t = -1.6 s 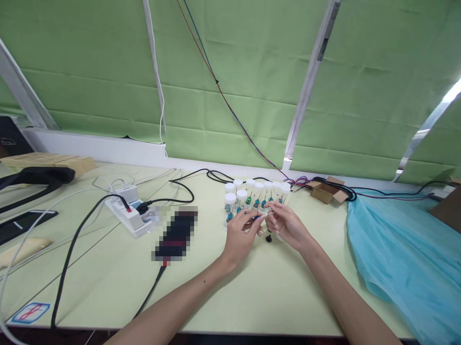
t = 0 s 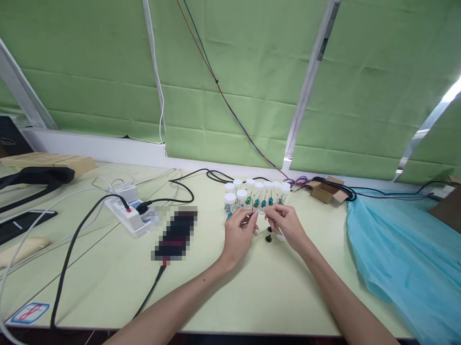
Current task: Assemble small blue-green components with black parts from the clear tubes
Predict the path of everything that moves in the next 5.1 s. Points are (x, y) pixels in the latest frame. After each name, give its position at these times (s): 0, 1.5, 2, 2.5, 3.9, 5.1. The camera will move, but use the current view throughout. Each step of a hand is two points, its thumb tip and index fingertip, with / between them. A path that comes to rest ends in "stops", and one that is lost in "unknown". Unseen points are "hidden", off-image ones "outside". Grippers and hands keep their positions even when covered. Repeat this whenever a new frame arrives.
right hand: (264, 207)/(269, 219) (271, 204)/(270, 214) (269, 204)/(275, 217) (266, 208)/(263, 203) (267, 206)/(273, 218) (269, 207)/(280, 220)

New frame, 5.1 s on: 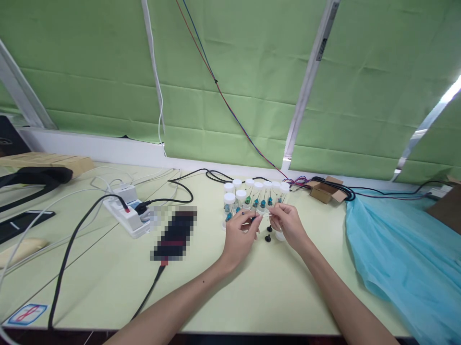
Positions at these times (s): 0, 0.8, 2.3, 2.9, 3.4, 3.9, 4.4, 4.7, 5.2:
left hand: (262, 218)/(264, 219) (254, 211)/(254, 217) (254, 211)/(254, 216) (261, 217)/(263, 219) (259, 214)/(260, 219) (256, 212)/(256, 218) (257, 213)/(259, 217) (262, 217)/(261, 213) (264, 217)/(261, 218)
right hand: (268, 207)/(279, 220) (264, 207)/(263, 208) (265, 208)/(264, 211) (267, 206)/(277, 219) (266, 205)/(272, 218) (264, 208)/(264, 210) (264, 208)/(272, 219) (267, 209)/(279, 221) (269, 203)/(277, 218)

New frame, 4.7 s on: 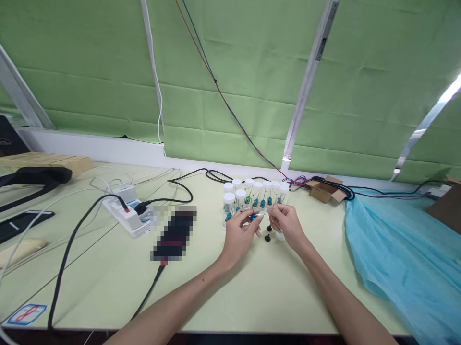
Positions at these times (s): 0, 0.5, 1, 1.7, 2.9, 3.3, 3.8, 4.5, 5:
right hand: (267, 209)/(279, 220) (268, 203)/(276, 218) (265, 206)/(265, 208) (267, 205)/(274, 218) (266, 206)/(264, 205) (266, 206)/(267, 212) (266, 206)/(272, 216) (264, 207)/(270, 219) (267, 204)/(270, 215)

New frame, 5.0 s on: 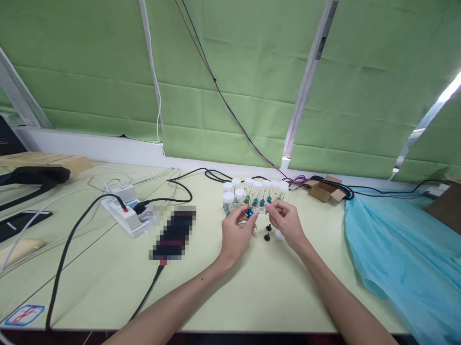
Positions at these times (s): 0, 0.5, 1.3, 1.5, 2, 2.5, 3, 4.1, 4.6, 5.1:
blue component with thin metal stem: (250, 213) (251, 214) (259, 222) (258, 222) (255, 220) (252, 219) stops
small black part: (267, 237) (267, 237) (267, 237) (267, 237) (265, 235) (263, 237) (262, 232) (260, 217) stops
left hand: (258, 214)/(255, 210) (259, 215)/(251, 209) (267, 224)/(266, 221) (266, 223)/(265, 225) (262, 220)/(261, 222) (260, 218)/(259, 219) (258, 217)/(258, 218) (250, 210)/(250, 212) (248, 212)/(249, 212) (249, 215)/(250, 213)
right hand: (267, 204)/(270, 214) (259, 216)/(264, 227) (266, 222)/(266, 227) (263, 226)/(269, 232) (267, 238)/(266, 236) (264, 232)/(268, 236) (262, 226)/(266, 230) (257, 221)/(253, 215) (256, 222)/(255, 219) (255, 222)/(253, 219)

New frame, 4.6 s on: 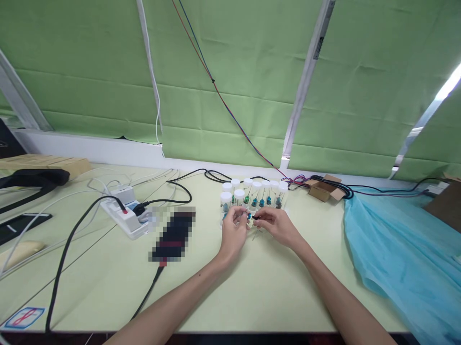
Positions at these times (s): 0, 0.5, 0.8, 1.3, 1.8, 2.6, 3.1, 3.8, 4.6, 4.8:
right hand: (255, 222)/(254, 219) (254, 222)/(252, 220) (255, 220)/(254, 215) (257, 218)/(254, 211) (258, 216)/(258, 213) (259, 212)/(260, 212) (259, 212)/(260, 215) (257, 215)/(259, 211) (259, 213)/(258, 212) (261, 208)/(260, 213)

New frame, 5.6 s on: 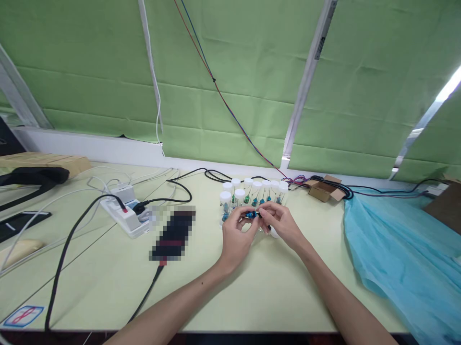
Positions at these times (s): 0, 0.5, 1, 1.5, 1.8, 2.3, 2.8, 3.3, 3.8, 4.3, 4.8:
right hand: (261, 211)/(258, 213) (261, 212)/(260, 217) (262, 208)/(267, 229) (259, 214)/(258, 213) (259, 215)/(259, 217) (261, 208)/(269, 230) (258, 216)/(259, 216) (260, 208)/(268, 229) (257, 216)/(258, 216) (260, 210)/(266, 228) (258, 217)/(259, 216)

